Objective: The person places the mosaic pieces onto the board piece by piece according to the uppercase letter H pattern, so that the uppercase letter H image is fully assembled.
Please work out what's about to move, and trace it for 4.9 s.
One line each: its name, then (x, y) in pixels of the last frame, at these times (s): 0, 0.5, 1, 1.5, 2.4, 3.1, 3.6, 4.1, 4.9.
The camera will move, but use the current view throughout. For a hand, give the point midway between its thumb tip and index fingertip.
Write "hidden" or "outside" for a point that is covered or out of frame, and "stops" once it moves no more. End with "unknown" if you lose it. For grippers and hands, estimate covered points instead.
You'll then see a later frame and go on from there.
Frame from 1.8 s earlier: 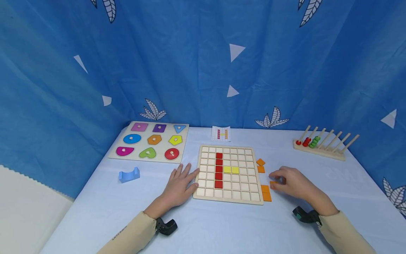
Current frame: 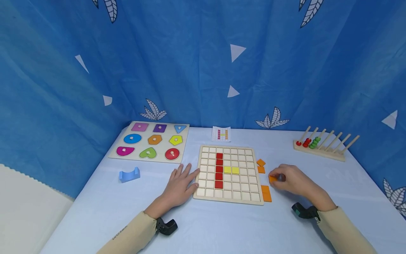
orange square mosaic tile: (273, 179) (253, 162) (243, 157) stops
right hand: (271, 182) (252, 165) (242, 159) (240, 159) (240, 159) (253, 159) (259, 162) (260, 163) (264, 165)

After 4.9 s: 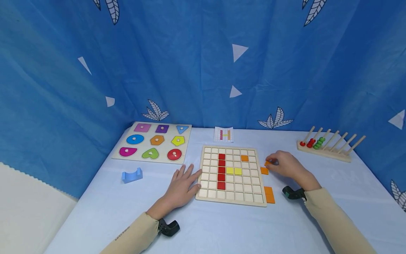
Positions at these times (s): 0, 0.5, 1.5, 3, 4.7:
orange square mosaic tile: (268, 164) (274, 168) (275, 169) (264, 166) (245, 163)
right hand: (267, 166) (274, 171) (274, 172) (264, 168) (244, 166)

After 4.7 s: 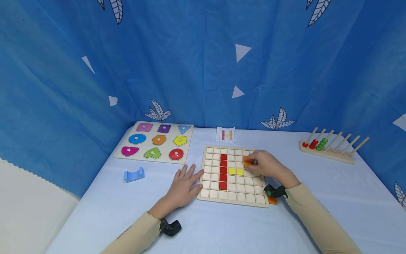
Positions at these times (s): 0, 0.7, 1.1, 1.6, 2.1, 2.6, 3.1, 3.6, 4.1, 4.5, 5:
right hand: (246, 166) (246, 166) (247, 167) (248, 167) (247, 167) (253, 167) (262, 170) (266, 172) stops

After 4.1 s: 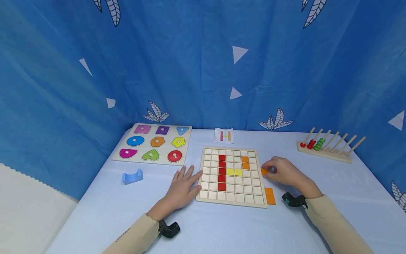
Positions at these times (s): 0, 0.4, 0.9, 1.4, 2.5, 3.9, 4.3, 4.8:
orange square mosaic tile: (265, 171) (265, 171) (265, 171) (264, 172) (264, 171) (249, 170) stops
right hand: (264, 174) (264, 174) (264, 174) (264, 174) (264, 173) (248, 173) stops

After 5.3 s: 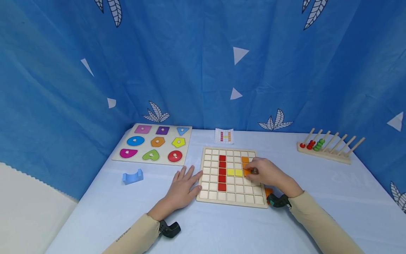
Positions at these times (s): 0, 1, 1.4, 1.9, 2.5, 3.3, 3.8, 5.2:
right hand: (246, 175) (247, 176) (247, 176) (248, 176) (261, 181) (268, 191) stops

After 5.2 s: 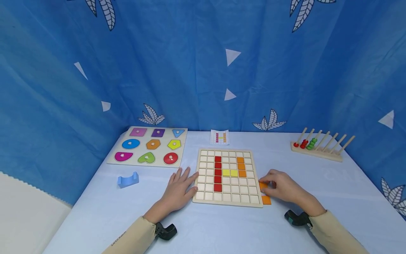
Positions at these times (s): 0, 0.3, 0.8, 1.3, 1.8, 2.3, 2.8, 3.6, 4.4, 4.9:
orange square mosaic tile: (263, 186) (263, 186) (263, 186) (263, 186) (264, 185) (264, 184) (254, 181) (244, 179) stops
right hand: (261, 189) (262, 189) (262, 189) (262, 189) (263, 189) (263, 187) (253, 184) (242, 183) stops

